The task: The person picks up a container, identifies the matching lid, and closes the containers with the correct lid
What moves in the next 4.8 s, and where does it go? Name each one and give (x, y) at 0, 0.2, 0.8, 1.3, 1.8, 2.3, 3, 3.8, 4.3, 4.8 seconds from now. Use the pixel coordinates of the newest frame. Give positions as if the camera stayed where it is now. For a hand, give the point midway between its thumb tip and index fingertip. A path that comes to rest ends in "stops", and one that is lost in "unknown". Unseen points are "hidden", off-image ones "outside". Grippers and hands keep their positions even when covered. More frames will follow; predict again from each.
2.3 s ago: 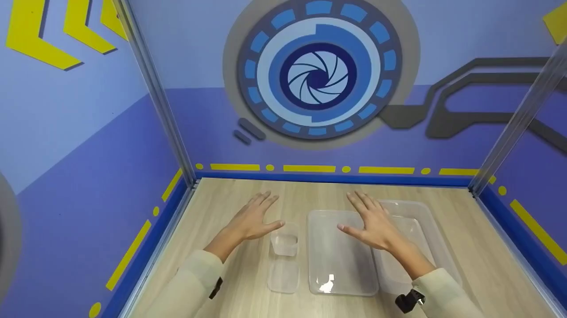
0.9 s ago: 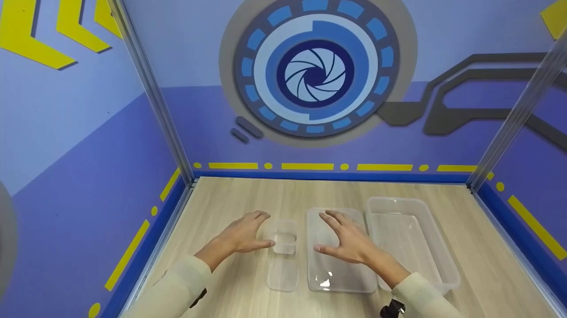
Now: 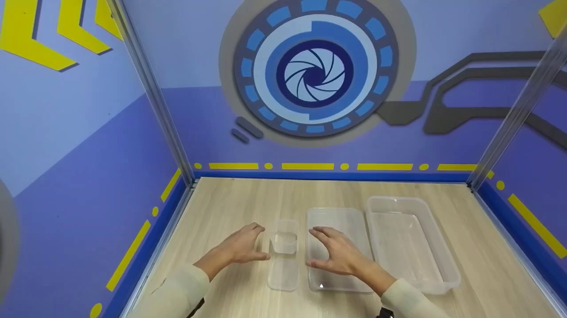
left hand: (270, 245) (271, 251) (273, 263) (276, 270) (278, 276) (278, 277) (279, 276) (278, 276) (280, 272) (279, 269)
right hand: (311, 248) (309, 251) (304, 267) (301, 273) (298, 277) (299, 278) (298, 279) (298, 276) (301, 276) (301, 271)

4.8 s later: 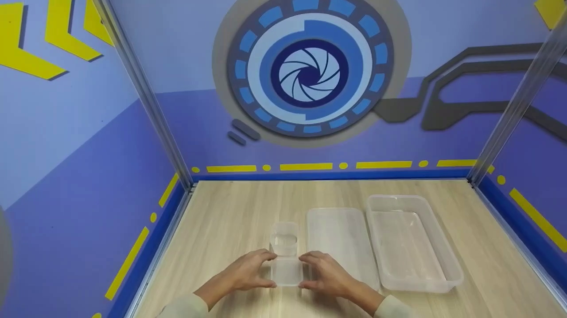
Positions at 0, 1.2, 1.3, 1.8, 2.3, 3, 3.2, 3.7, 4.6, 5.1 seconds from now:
small clear plastic lid: (287, 271) (290, 234) (290, 231) (294, 222) (292, 213) stops
left hand: (280, 273) (279, 234) (280, 230) (285, 221) (283, 214) (284, 209) (285, 207) (284, 206) (285, 209) (283, 211)
right hand: (301, 274) (305, 239) (306, 237) (312, 227) (310, 219) (311, 211) stops

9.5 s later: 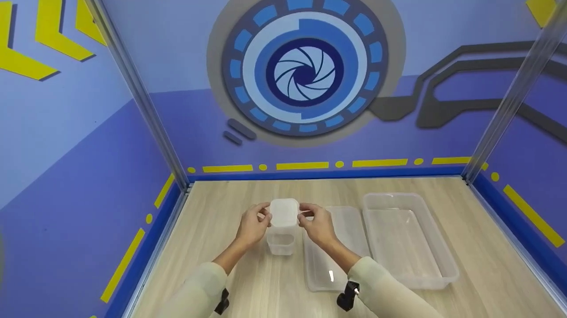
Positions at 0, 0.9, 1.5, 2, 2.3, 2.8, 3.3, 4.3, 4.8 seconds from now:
small clear plastic lid: (283, 213) (282, 222) (281, 226) (282, 229) stops
left hand: (273, 212) (272, 220) (272, 224) (272, 228) (271, 230) (272, 233) (276, 235) stops
right hand: (302, 214) (300, 224) (300, 228) (299, 232) (296, 235) stops

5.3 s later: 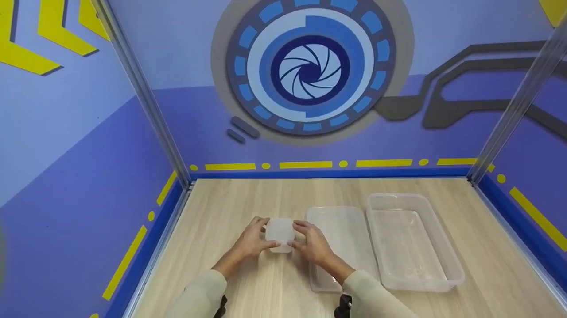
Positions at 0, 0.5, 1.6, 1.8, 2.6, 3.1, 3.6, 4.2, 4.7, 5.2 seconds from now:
left hand: (278, 233) (274, 230) (288, 219) (297, 217) (309, 215) (313, 212) (312, 214) (313, 221) (315, 226) (314, 228)
right hand: (295, 236) (292, 232) (305, 227) (310, 226) (326, 223) (335, 221) (341, 218) (347, 220) (350, 227) (351, 229)

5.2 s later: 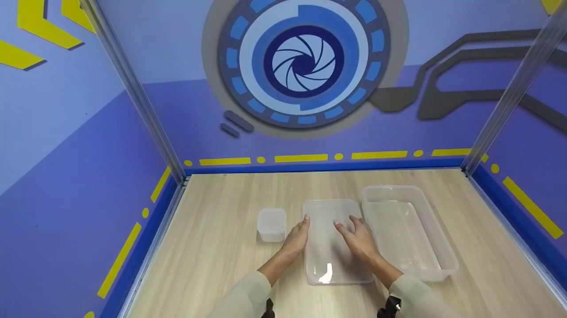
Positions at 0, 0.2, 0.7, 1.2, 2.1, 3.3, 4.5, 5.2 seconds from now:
large clear plastic lid: (337, 241) (336, 241) (335, 241) (335, 242) (331, 235) (332, 216) (331, 200) (331, 194)
left hand: (310, 221) (310, 220) (309, 221) (310, 223) (306, 210) (309, 199) (302, 198) (301, 190)
right hand: (347, 222) (348, 223) (348, 228) (350, 229) (351, 221) (360, 203) (365, 192) (367, 190)

